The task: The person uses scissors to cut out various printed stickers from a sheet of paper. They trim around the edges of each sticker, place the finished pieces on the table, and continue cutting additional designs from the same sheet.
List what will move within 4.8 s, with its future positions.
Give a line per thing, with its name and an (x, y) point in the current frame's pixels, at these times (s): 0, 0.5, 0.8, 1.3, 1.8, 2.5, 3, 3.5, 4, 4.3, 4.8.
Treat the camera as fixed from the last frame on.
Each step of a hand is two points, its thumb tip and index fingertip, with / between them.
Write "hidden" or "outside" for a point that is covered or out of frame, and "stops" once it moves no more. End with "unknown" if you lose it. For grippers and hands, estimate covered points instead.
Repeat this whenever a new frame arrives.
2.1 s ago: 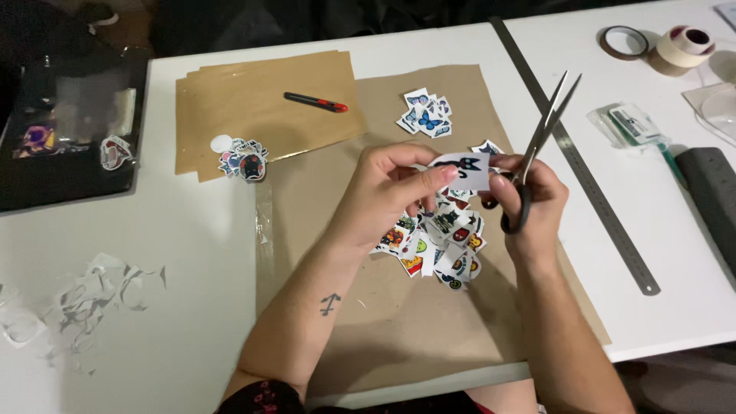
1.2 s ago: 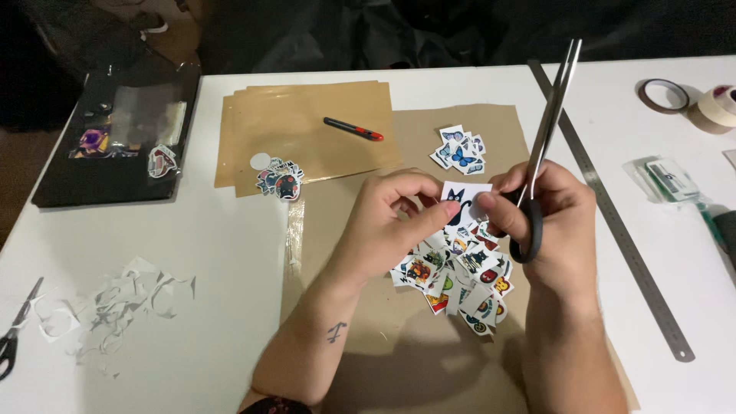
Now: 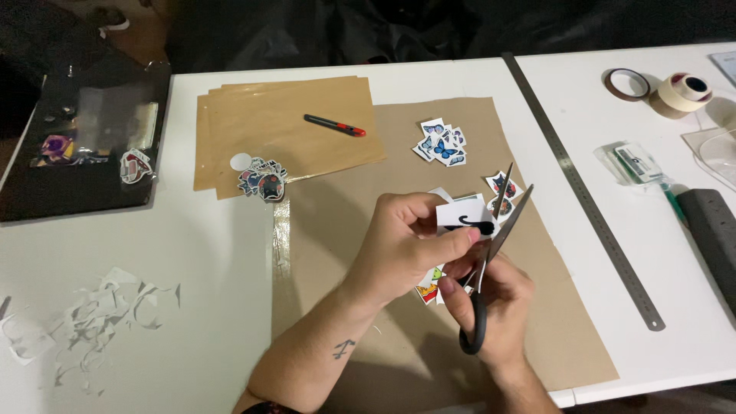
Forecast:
black-handled scissors: (484, 255) (483, 252) (484, 255) (487, 260) (491, 264) (489, 264) (489, 265) (485, 272) stops
black cat sticker with curled tail: (466, 222) (466, 223) (467, 224) (470, 231) (473, 234) (473, 230) (478, 227) (478, 231) (479, 242) stops
left hand: (477, 233)/(456, 244) (475, 234)/(461, 239) (476, 235)/(462, 240) (480, 244)/(461, 252) (483, 248)/(472, 253) (477, 238)/(458, 245) (478, 230)/(454, 241) (479, 228)/(456, 240) (481, 243)/(448, 252) (483, 247)/(452, 258) (481, 248)/(447, 259)
right hand: (445, 277)/(453, 278) (445, 275)/(451, 276) (446, 274)/(456, 283) (451, 279)/(461, 287) (457, 285)/(466, 292) (461, 291)/(468, 294) (458, 291)/(466, 295) (453, 298)/(463, 305) stops

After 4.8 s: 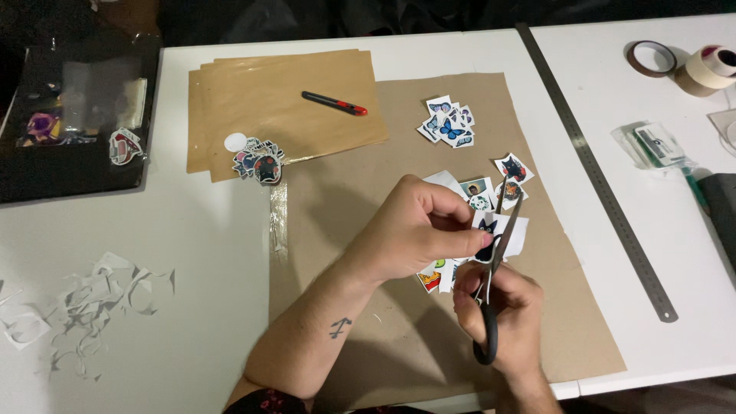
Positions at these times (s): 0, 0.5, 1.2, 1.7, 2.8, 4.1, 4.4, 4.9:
left hand: (488, 238)/(451, 250) (495, 242)/(456, 254) (496, 251)/(436, 244) (497, 249)/(442, 251) (487, 222)/(480, 226) (498, 232)/(493, 233) (500, 235)/(493, 236) (502, 239)/(497, 235)
right hand: (457, 293)/(470, 297) (462, 292)/(470, 298) (469, 294)/(472, 298) (471, 293)/(477, 298) (462, 294)/(471, 300) (459, 307)/(468, 316) (463, 307)/(473, 318) (461, 304)/(471, 312)

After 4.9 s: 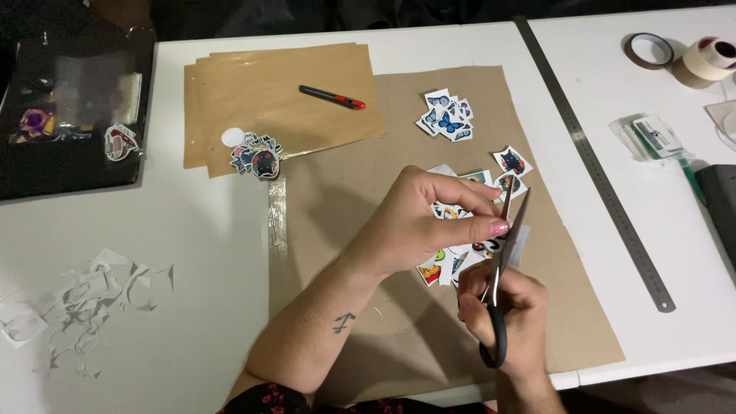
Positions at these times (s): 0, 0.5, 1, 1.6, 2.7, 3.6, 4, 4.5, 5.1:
black-handled scissors: (499, 265) (507, 261) (511, 258) (512, 260) (510, 266) (528, 257) stops
black cat sticker with curled tail: (492, 237) (499, 234) (504, 241) (506, 250) (494, 230) (516, 223) (515, 220) (514, 213) (523, 207)
left hand: (503, 229)/(497, 225) (501, 233)/(500, 223) (503, 243)/(499, 236) (502, 255)/(489, 253) (497, 222)/(495, 223) (530, 230)/(509, 248) (528, 227)/(511, 240) (525, 222)/(523, 212) (529, 224)/(516, 230)
right hand: (461, 295)/(471, 303) (468, 288)/(480, 304) (473, 288)/(482, 301) (472, 286)/(481, 296) (473, 297)/(486, 310) (485, 280)/(492, 291) (485, 281)/(492, 283) (485, 285)/(492, 290) (484, 287)/(488, 290)

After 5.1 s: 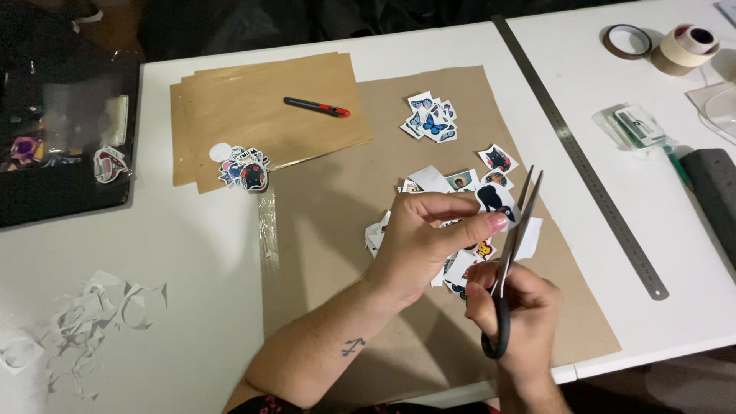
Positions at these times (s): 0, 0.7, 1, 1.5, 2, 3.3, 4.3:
black cat sticker with curled tail: (497, 206) (497, 219) (501, 218) (506, 223) (514, 224) (511, 226) (513, 236)
left hand: (503, 223)/(492, 229) (501, 236)/(488, 238) (504, 233)/(496, 229) (505, 236)/(500, 228) (507, 237)/(504, 227) (500, 232)/(497, 221) (507, 251)/(508, 235)

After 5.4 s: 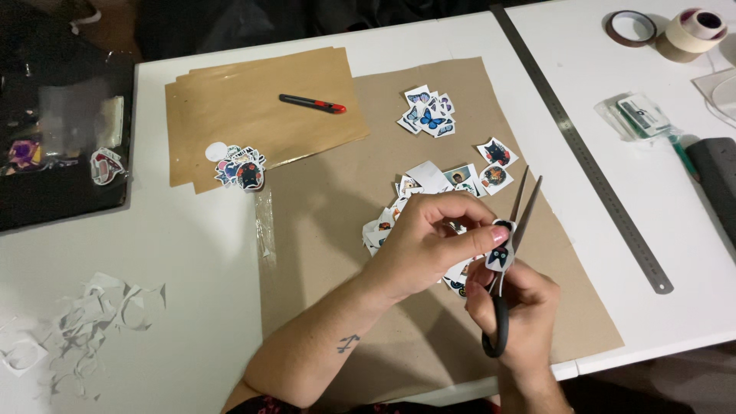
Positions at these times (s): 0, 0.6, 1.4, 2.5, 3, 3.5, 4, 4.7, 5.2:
black-handled scissors: (506, 255) (511, 252) (508, 256) (534, 268) (540, 269) (540, 242) (526, 166) (490, 194) (474, 204)
black cat sticker with curled tail: (500, 244) (508, 244) (497, 249) (240, 168) (245, 178) stops
left hand: (503, 233)/(494, 240) (506, 235)/(509, 232) (502, 237)/(490, 246) (248, 165)/(243, 164) (217, 144)/(195, 172) (21, 309)/outside (155, 277)/(127, 277) (267, 248)/(244, 233) (261, 252)/(238, 236)
right hand: (470, 284)/(479, 292) (474, 281)/(481, 289) (473, 282)/(485, 295) (502, 292)/(505, 296) (506, 294)/(510, 296) (510, 259)/(512, 240) (495, 174)/(509, 171) (468, 223)/(479, 205) (462, 229)/(470, 215)

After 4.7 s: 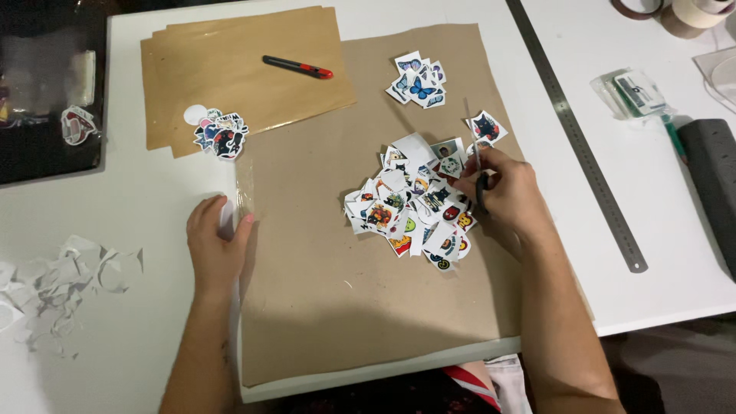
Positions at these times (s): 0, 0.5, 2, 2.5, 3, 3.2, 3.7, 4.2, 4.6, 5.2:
black-handled scissors: (477, 164) (461, 176) (481, 154) (472, 155) (498, 152) (483, 190) (475, 208) (426, 238) (426, 232) (424, 238)
cat on books sticker: (436, 199) (436, 199) (436, 199) (434, 198) (428, 165) (422, 188) (398, 210) (383, 204) stops
left hand: (249, 213)/(225, 198) (242, 217)/(219, 200) (501, 266)/(460, 190) (427, 205)/(437, 186) (419, 164)/(415, 156) (405, 184)/(405, 179) (413, 212)/(406, 206) (400, 210)/(393, 218) (398, 208)/(396, 212) (401, 208)/(396, 208)
right hand: (453, 194)/(465, 176) (447, 200)/(457, 186) (450, 177)/(464, 173) (448, 177)/(473, 148) (453, 185)/(473, 165) (438, 217)/(459, 206) (422, 224)/(445, 215) (388, 268)/(403, 266) (385, 260)/(399, 260) (386, 264)/(403, 271)

